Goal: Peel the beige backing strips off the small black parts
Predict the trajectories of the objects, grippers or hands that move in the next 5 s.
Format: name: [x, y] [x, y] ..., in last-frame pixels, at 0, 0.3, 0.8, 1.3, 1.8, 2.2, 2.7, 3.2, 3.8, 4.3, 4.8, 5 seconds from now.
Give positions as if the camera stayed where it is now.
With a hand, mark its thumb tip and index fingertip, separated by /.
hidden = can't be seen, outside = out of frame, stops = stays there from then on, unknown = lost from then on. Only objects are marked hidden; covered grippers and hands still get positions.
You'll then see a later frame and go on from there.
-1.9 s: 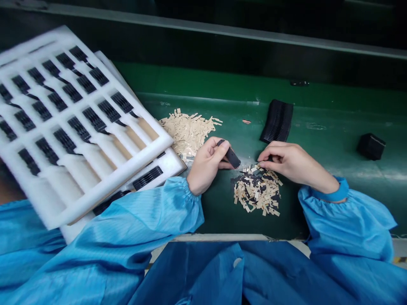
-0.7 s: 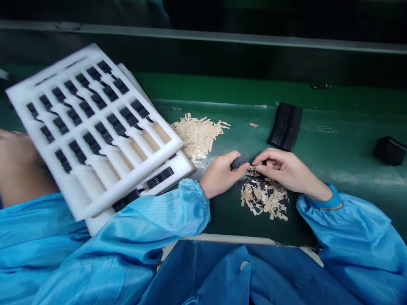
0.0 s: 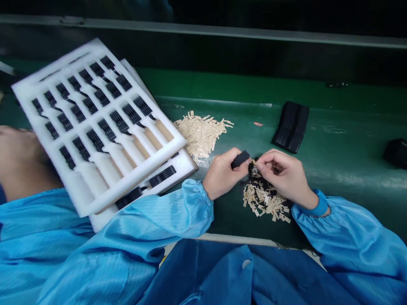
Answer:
black plastic cover: [240, 159] [219, 142] [239, 158] [239, 158] [227, 146] [227, 147] [229, 148] [226, 147] [220, 141] [233, 150] [246, 158] [253, 163]
small black flex part: [252, 162] [264, 153] [258, 162] [255, 159] [241, 144] [242, 145] [244, 144] [239, 143] [235, 136] [260, 160] stops
beige backing strip: [251, 161] [261, 136] [261, 136] [261, 136] [261, 136] [261, 136] hidden hidden hidden hidden hidden hidden
left hand: [246, 160]/[242, 164] [225, 144]/[222, 148] [250, 164]/[247, 165] [249, 161]/[248, 161] [239, 146]/[237, 148] [240, 146]/[237, 147] [241, 146]/[238, 148] [237, 144]/[236, 148] [233, 138]/[232, 139] [253, 171]/[255, 166] [251, 166]/[255, 155] [257, 171]/[260, 161]
right hand: [260, 163]/[260, 165] [270, 153]/[271, 157] [262, 164]/[264, 166] [264, 159]/[263, 162] [260, 155]/[255, 155] [266, 153]/[258, 147] [252, 160]/[248, 136] [256, 152]/[253, 150] [271, 148]/[268, 156] [259, 165]/[263, 166] [260, 160]/[267, 163] [259, 163]/[265, 166]

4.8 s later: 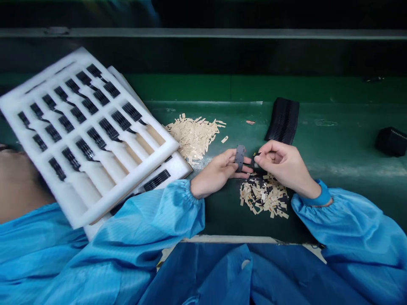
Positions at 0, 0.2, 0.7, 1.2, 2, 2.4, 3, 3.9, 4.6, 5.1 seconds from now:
black plastic cover: [240, 158] [246, 162] [247, 163] [247, 162] [248, 162] [248, 161] [247, 162] [245, 163] [249, 161] [250, 161]
left hand: [245, 165]/[249, 154] [251, 170]/[253, 160] [249, 172]/[258, 162] [249, 173]/[257, 163] [248, 171]/[258, 160] [249, 169]/[256, 160] [248, 168]/[251, 161] [244, 168]/[252, 159] [252, 164]/[253, 161] [249, 167]/[255, 163]

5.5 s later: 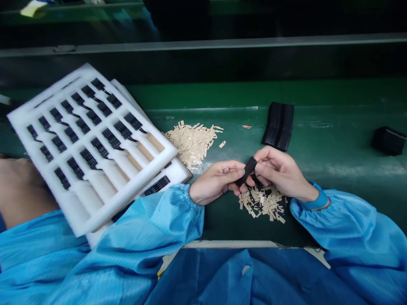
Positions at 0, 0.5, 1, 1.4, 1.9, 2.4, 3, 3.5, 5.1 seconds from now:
black plastic cover: [247, 171] [244, 170] [244, 170] [245, 170] [249, 175] [249, 175] [247, 171] [246, 169] [260, 86]
left hand: [248, 173]/[252, 176] [246, 170]/[250, 173] [249, 171]/[250, 175] [249, 171]/[253, 173] [251, 176]/[253, 181] [250, 175]/[253, 179] [246, 171]/[254, 172] [246, 170]/[253, 172] [244, 161]/[246, 161]
right hand: [255, 170]/[256, 165] [262, 159]/[263, 158] [259, 157]/[260, 159] [256, 155]/[259, 159] [258, 164]/[248, 171] [255, 168]/[244, 167] [256, 167]/[241, 158] [255, 165]/[241, 159] [261, 159]/[265, 159]

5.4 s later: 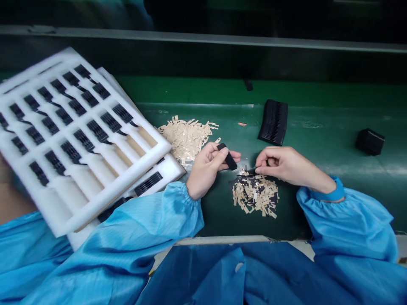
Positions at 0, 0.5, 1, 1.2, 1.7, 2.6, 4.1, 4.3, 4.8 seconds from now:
black plastic cover: [227, 157] [229, 160] [230, 163] [232, 162] [225, 159] [210, 149] [230, 164] [230, 164] [208, 145]
small black flex part: [251, 171] [253, 159] [247, 163] [245, 164] [239, 167] [244, 157] [240, 164] [241, 164] [221, 142]
right hand: [253, 171]/[256, 169] [256, 178]/[255, 165] [246, 176]/[243, 172] [247, 171]/[242, 170] [242, 170]/[243, 171] [247, 161]/[247, 163] [245, 166]/[245, 169] [247, 165]/[247, 170] [237, 152]/[238, 154]

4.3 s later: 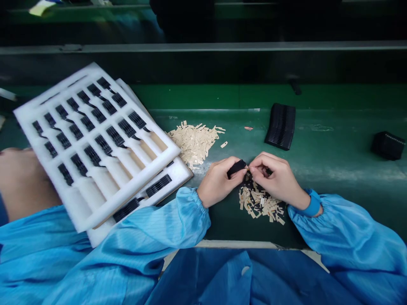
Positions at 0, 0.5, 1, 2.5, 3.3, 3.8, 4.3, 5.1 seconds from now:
black plastic cover: [236, 168] [215, 149] [206, 139] [242, 159] stops
small black flex part: [247, 168] [228, 146] [217, 132] [249, 158] [249, 158] [249, 157] [248, 158] [247, 166]
left hand: [246, 171]/[245, 169] [227, 147]/[225, 148] [218, 135]/[219, 137] [245, 166]/[249, 158] [246, 165]/[249, 158] [245, 165]/[249, 157] [245, 165]/[249, 158] [248, 164]/[246, 162]
right hand: [254, 169]/[253, 173] [243, 156]/[244, 158] [256, 156]/[259, 161] [250, 162]/[250, 163] [251, 162]/[250, 162] [251, 161]/[249, 162] [250, 162]/[250, 163] [250, 169]/[246, 164]

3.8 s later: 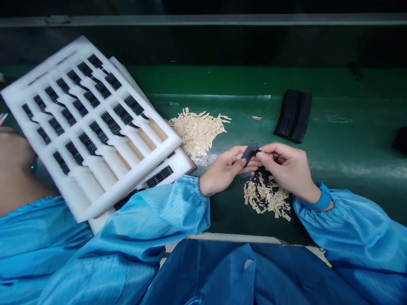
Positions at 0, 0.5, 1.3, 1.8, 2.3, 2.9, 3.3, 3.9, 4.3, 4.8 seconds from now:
black plastic cover: [249, 153] [249, 153] [249, 153] [245, 152] [251, 154] [252, 159] [253, 159] [252, 159] [253, 159] [252, 166]
small black flex part: [256, 151] [255, 151] [254, 160] [249, 151] [255, 162] hidden hidden hidden hidden hidden
left hand: [251, 159]/[256, 150] [252, 159]/[256, 151] [255, 158]/[253, 156] [252, 151]/[248, 155] [255, 162]/[253, 161] [256, 167]/[252, 167] [255, 166]/[254, 163] [253, 165]/[253, 164] [258, 164]/[250, 161] [258, 165]/[253, 167]
right hand: [258, 155]/[256, 156] [257, 155]/[257, 156] [257, 163]/[253, 157] [270, 151]/[266, 143] [261, 161]/[258, 152] [259, 164]/[263, 165] [259, 162]/[263, 165] [262, 158]/[266, 144] [258, 157]/[263, 158] [262, 161]/[262, 159]

